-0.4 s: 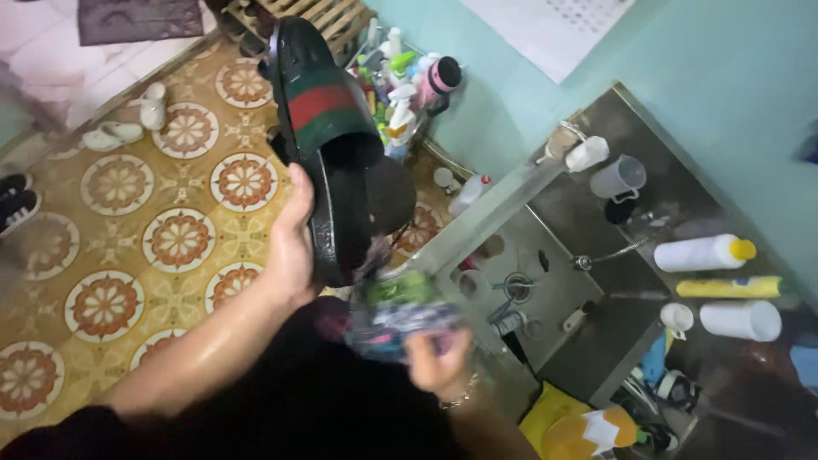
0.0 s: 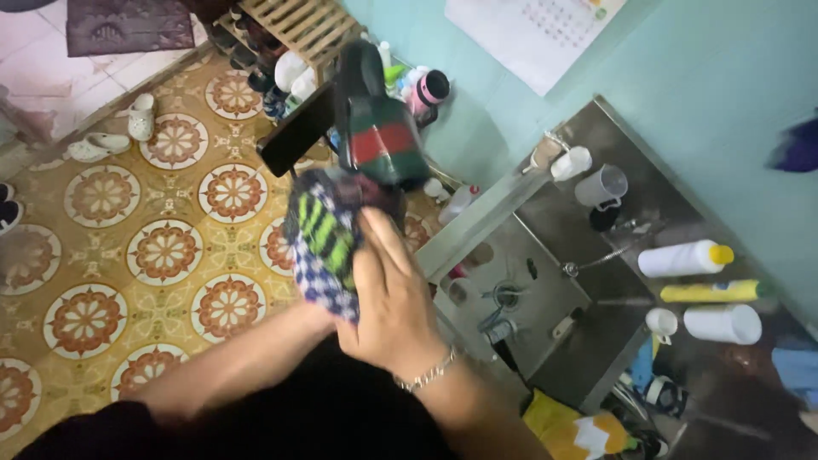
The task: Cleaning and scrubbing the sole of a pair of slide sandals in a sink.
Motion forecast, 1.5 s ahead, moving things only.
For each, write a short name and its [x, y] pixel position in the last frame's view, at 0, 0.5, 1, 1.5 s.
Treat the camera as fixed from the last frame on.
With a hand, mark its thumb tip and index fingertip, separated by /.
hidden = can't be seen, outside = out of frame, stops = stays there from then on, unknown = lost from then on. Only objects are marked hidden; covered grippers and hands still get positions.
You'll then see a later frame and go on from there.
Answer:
black slide sandal with green and red strap: [374, 160] [385, 173] [435, 208] [394, 190]
multicolored knitted scrubbing cloth: [325, 243] [358, 267] [455, 278] [428, 256]
left hand: [350, 218]/[382, 216] [365, 218]/[393, 216] [386, 224]/[416, 225] [352, 201]/[413, 207]
right hand: [338, 287]/[359, 235] [372, 331]/[392, 297] [503, 279]/[499, 255] [443, 266]/[445, 241]

